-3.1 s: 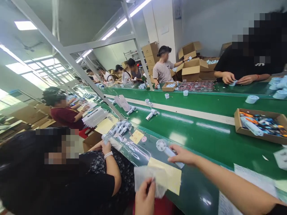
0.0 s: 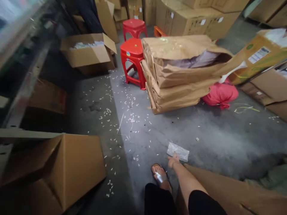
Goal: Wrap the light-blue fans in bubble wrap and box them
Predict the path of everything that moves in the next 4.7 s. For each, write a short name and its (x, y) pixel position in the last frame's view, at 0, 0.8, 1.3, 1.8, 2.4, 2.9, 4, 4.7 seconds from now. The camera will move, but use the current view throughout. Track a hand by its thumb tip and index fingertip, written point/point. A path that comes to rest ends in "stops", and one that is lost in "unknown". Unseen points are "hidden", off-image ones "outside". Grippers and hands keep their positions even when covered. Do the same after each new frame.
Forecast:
bubble wrap bag: (178, 152) (173, 159) hidden hidden hidden hidden hidden hidden

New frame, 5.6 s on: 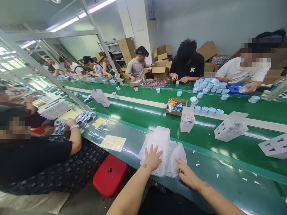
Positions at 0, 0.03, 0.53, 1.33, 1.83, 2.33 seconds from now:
bubble wrap bag: (178, 158) (178, 158) (172, 159) (177, 163) (179, 162) (172, 155)
left hand: (161, 161)/(163, 152) (161, 161)/(163, 152) (154, 146)/(154, 138) (164, 158)/(167, 149) (168, 140)/(167, 133) (143, 138)/(143, 139)
right hand: (181, 175)/(177, 175) (181, 174)/(177, 174) (172, 166)/(170, 163) (175, 154)/(179, 147) (177, 169)/(179, 157) (161, 161)/(168, 151)

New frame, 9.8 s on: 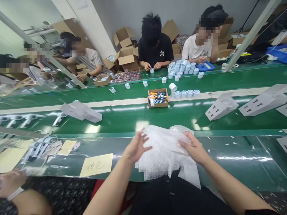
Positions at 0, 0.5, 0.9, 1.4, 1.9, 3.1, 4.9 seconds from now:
loose bunch of bubble wrap bags: (170, 146) (174, 160) (196, 161) (179, 159) (208, 164) (209, 164) (218, 173)
left hand: (139, 130)/(145, 132) (166, 145)/(165, 141) (156, 158)/(154, 150) (159, 148)/(157, 146) (166, 153)/(163, 150) (177, 125)/(176, 125) (176, 130)/(176, 129)
right hand: (179, 142)/(180, 140) (177, 139)/(172, 139) (211, 140)/(205, 144) (183, 148)/(179, 147) (215, 143)/(206, 133) (226, 166)/(213, 154) (229, 165)/(212, 155)

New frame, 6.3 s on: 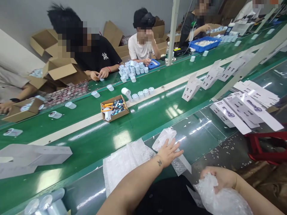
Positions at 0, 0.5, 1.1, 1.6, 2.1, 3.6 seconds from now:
loose bunch of bubble wrap bags: (221, 197) (217, 188) (203, 156) (201, 155) (219, 165) (131, 175)
crumpled bubble wrap bag: (163, 139) (163, 139) (163, 139) (164, 136) (165, 132) (124, 165)
bubble wrap bag: (180, 163) (199, 151) (181, 139) (179, 140) (188, 165) hidden
left hand: (174, 156)/(183, 152) (188, 154)/(188, 155) (172, 151)/(170, 150) (172, 141)/(171, 144) (164, 140)/(160, 139) (117, 193)/(119, 186)
right hand: (216, 198)/(204, 186) (224, 170)/(216, 160) (211, 140)/(205, 141) (209, 145)/(197, 144) (218, 153)/(212, 148) (123, 171)/(128, 155)

